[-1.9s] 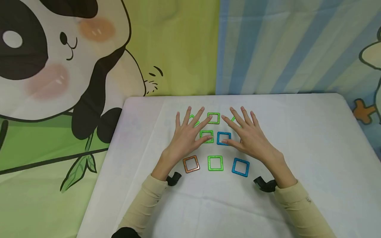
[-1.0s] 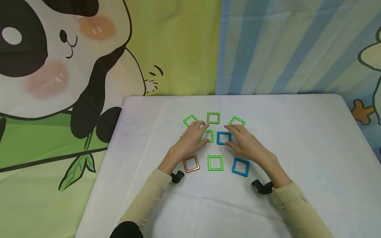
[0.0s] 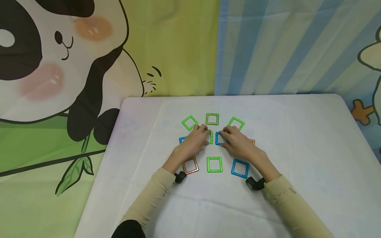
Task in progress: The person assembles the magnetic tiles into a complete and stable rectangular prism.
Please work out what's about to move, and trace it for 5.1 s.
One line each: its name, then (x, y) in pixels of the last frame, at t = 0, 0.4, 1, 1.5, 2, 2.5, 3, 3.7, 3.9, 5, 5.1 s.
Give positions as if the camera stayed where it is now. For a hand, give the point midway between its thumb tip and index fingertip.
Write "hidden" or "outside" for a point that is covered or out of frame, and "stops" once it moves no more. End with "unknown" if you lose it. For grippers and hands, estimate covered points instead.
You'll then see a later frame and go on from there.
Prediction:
blue square magnetic tile: (183, 141) (183, 141) (183, 141) (183, 141) (189, 143) (192, 143) (196, 138) (198, 135) (199, 135) (203, 135) (203, 136)
left hand: (209, 137) (210, 137) (211, 137) (196, 140) (186, 142) (190, 141) (195, 136) (197, 133) (197, 133) (201, 134) (202, 133)

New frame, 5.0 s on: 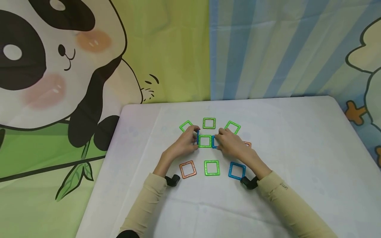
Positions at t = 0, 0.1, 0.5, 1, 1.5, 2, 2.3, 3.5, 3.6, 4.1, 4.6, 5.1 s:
green square magnetic tile: (212, 168) (212, 168) (212, 168) (212, 168) (212, 168) (212, 168) (212, 168) (210, 168) (210, 168) (210, 161) (209, 155) (207, 151)
right hand: (214, 143) (214, 143) (214, 142) (214, 140) (212, 153) (211, 166) (210, 168) (206, 163) (207, 162) (208, 157) (207, 152) (205, 148)

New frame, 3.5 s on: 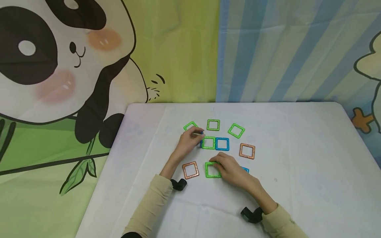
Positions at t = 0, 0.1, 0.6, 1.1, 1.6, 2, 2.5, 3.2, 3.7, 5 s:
green square magnetic tile: (213, 170) (213, 169) (214, 163) (212, 157) (211, 152) (209, 149) stops
blue square magnetic tile: (244, 171) (244, 171) (244, 171) (244, 171) (244, 171) (244, 171) (244, 171) (244, 171) (244, 171) (238, 177)
right hand: (210, 164) (210, 164) (212, 158) (211, 154) (209, 149) (207, 147) (206, 146) (211, 147) (222, 152) (240, 168)

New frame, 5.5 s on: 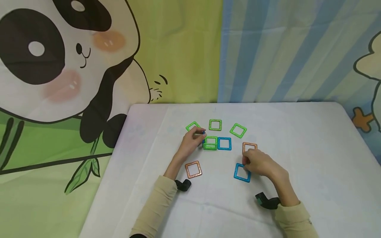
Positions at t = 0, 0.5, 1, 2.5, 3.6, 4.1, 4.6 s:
blue square magnetic tile: (242, 173) (239, 169) (236, 162) (225, 148) stops
right hand: (243, 168) (238, 162) (236, 158) (226, 147) (229, 145) (242, 148) (245, 149)

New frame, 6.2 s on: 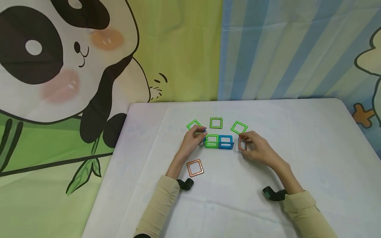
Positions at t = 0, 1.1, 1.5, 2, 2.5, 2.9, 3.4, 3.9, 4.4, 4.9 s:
blue square magnetic tile: (226, 141) (226, 141) (226, 141) (226, 141) (226, 141) (226, 141) (226, 142) (226, 148) (223, 154) (219, 156)
blue square magnetic tile: (205, 136) (205, 137) (205, 137) (205, 137) (205, 136) (205, 136) (205, 136) (207, 135) (213, 135) (216, 134)
blue square magnetic tile: (226, 146) (226, 146) (226, 146) (226, 146) (226, 146) (226, 146) (225, 147) (223, 152) (216, 157) (212, 156)
orange square magnetic tile: (243, 143) (237, 140) (235, 139) (234, 139) (235, 140) (235, 141) (236, 143) (234, 152) (229, 162) (223, 163)
right hand: (240, 144) (236, 140) (235, 139) (233, 139) (233, 140) (233, 140) (233, 142) (234, 149) (231, 156) (225, 160)

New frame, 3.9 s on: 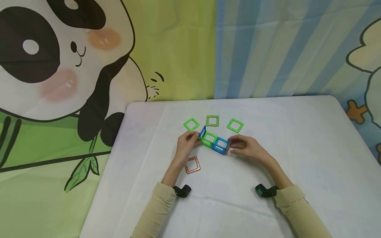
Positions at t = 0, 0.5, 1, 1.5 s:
blue square magnetic tile: (221, 145) (219, 151) (215, 153) (213, 153)
blue square magnetic tile: (203, 132) (209, 132) (212, 131) (212, 132)
blue square magnetic tile: (218, 149) (212, 154) (208, 153) (206, 153)
orange square magnetic tile: (228, 147) (223, 157) (216, 159) (213, 159)
left hand: (198, 134) (201, 131) (204, 129) (206, 129)
right hand: (230, 146) (227, 153) (220, 157) (219, 151)

